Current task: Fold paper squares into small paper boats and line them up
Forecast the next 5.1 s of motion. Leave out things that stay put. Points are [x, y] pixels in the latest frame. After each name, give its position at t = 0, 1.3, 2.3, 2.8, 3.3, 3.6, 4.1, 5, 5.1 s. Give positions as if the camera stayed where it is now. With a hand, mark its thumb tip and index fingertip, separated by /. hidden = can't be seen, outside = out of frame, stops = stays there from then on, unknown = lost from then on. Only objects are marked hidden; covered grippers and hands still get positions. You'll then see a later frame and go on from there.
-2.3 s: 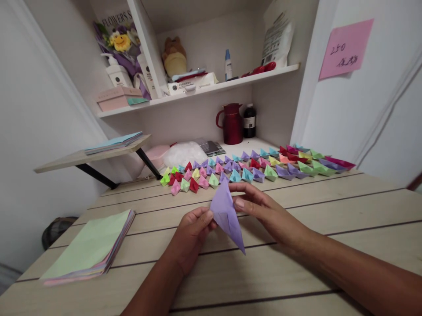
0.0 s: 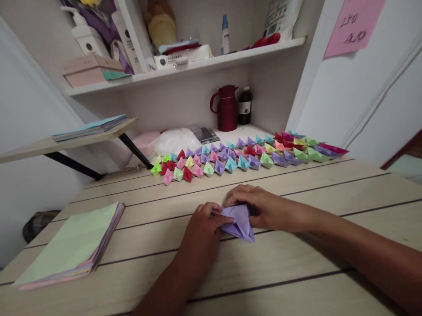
left hand: [216, 227]/[239, 222] [225, 224]/[235, 225] [236, 230]/[237, 222] [243, 233]/[239, 223] [235, 225]/[237, 220] [234, 230]/[238, 221] [236, 233]/[238, 222] [222, 228]/[240, 209] [223, 234]/[246, 222]
right hand: [250, 218]/[229, 210] [243, 222]/[233, 224] [252, 221]/[234, 212] [252, 216]/[236, 211] [257, 222]/[236, 212] [254, 223]/[235, 214] [250, 217]/[236, 212] [241, 215]/[241, 210] [241, 214]/[240, 210]

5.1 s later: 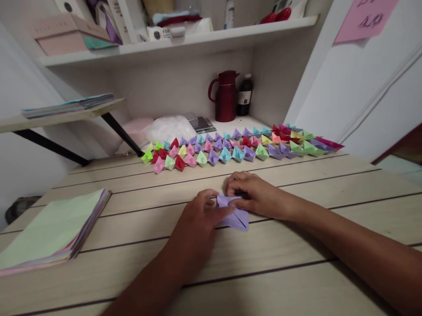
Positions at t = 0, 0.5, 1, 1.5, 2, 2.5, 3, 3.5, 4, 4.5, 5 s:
purple folded paper: [233, 213] [235, 209] [235, 211] [233, 207] [233, 210] [231, 210] [229, 209] [229, 209] [230, 210] [228, 210] [225, 209]
left hand: [211, 223]/[235, 212] [212, 226]/[235, 218] [212, 226]/[231, 220] [214, 222]/[232, 211] [214, 219]/[231, 213] [208, 226]/[236, 210] [207, 226]/[234, 211] [202, 219]/[235, 202] [201, 221]/[230, 203] [195, 222]/[216, 225] [221, 207]/[222, 192]
right hand: [231, 204]/[230, 200] [240, 196]/[229, 194] [240, 197]/[231, 198] [260, 223]/[227, 194] [238, 198]/[235, 198] [233, 192]/[235, 197] [231, 198]/[229, 195] [231, 196]/[226, 190] [231, 196]/[235, 196] [229, 196]/[234, 194] [229, 198]/[231, 195]

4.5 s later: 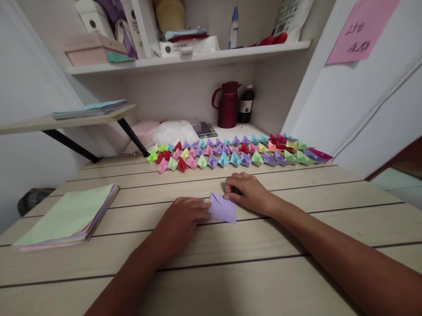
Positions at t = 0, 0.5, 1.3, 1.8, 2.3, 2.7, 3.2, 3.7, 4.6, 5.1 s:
purple folded paper: [222, 209] [219, 208] [221, 204] [213, 186] [219, 184] [219, 180] [219, 189] [223, 194] [217, 198] [219, 195]
left hand: [192, 217]/[210, 221] [217, 206]/[218, 193] [218, 207]/[215, 190] [211, 182]/[213, 184] [215, 185]/[214, 190] [216, 185]/[213, 193] [216, 186]/[212, 191] [216, 185]/[214, 194] [213, 205]/[221, 202] [215, 208]/[217, 201]
right hand: [224, 197]/[229, 196] [224, 198]/[226, 196] [223, 199]/[224, 195] [219, 183]/[217, 179] [221, 184]/[223, 184] [220, 187]/[218, 181] [220, 197]/[219, 190] [222, 193]/[224, 192] [228, 204]/[219, 203] [230, 200]/[228, 195]

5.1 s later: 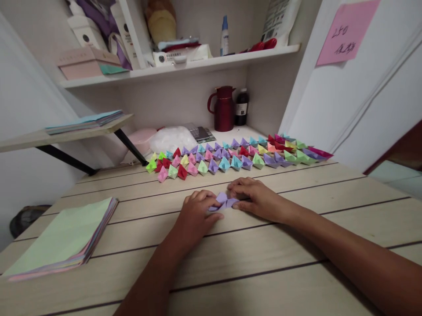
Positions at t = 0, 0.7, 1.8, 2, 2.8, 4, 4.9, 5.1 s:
purple folded paper: [224, 202] [221, 201] [225, 203] [222, 204] [222, 198] [222, 183] [220, 188] [221, 191]
left hand: [221, 216]/[222, 208] [215, 203]/[215, 206] [221, 206]/[225, 199] [223, 207]/[225, 199] [218, 194]/[218, 192] [216, 186]/[215, 185] [214, 187]/[217, 192] [216, 188]/[218, 193]
right hand: [235, 206]/[233, 201] [230, 199]/[233, 199] [233, 210]/[226, 201] [232, 210]/[224, 201] [222, 200]/[225, 201] [226, 187]/[230, 191] [230, 182]/[219, 182] [227, 186]/[219, 190]

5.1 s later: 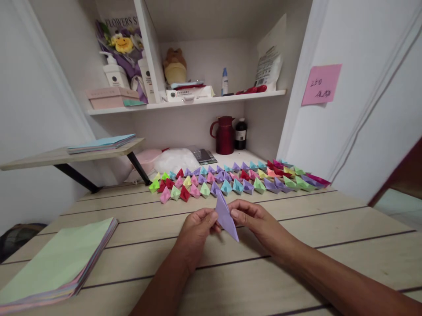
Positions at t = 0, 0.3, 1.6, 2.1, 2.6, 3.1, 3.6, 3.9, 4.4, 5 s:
purple folded paper: [226, 216] [226, 216] [228, 221] [231, 225] [228, 221] [227, 216] [222, 220] [223, 222] [233, 241] [236, 247]
left hand: [221, 213]/[223, 218] [220, 213]/[223, 220] [219, 207]/[226, 209] [226, 218]/[226, 213] [222, 215]/[221, 211] [220, 211]/[219, 205] [219, 212]/[219, 215] [220, 213]/[220, 215] [232, 225]/[232, 227] [223, 236]/[228, 212]
right hand: [232, 211]/[224, 215] [230, 211]/[224, 217] [239, 219]/[229, 216] [232, 223]/[224, 205] [231, 209]/[234, 221] [229, 214]/[240, 220] [228, 221]/[235, 232] [226, 228]/[236, 240] [231, 229]/[238, 230] [237, 235]/[239, 226]

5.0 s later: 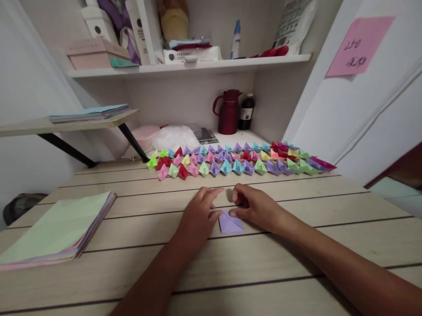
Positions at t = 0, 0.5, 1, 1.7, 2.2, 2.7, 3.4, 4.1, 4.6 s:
purple folded paper: [230, 223] [225, 216] [228, 218] [226, 218] [222, 218] [222, 218] [220, 218] stops
left hand: [218, 213]/[225, 191] [206, 197]/[214, 192] [224, 231]/[228, 224] [220, 223]/[220, 220] [213, 215]/[213, 219] [211, 214]/[211, 219] [209, 213]/[207, 219] [208, 213]/[206, 217] [208, 215]/[210, 203]
right hand: [231, 213]/[235, 204] [235, 208]/[233, 209] [234, 207]/[234, 209] [235, 214]/[232, 216] [229, 207]/[229, 212] [226, 211]/[226, 210] [224, 205]/[223, 206] [218, 210]/[222, 212] [218, 207]/[223, 208]

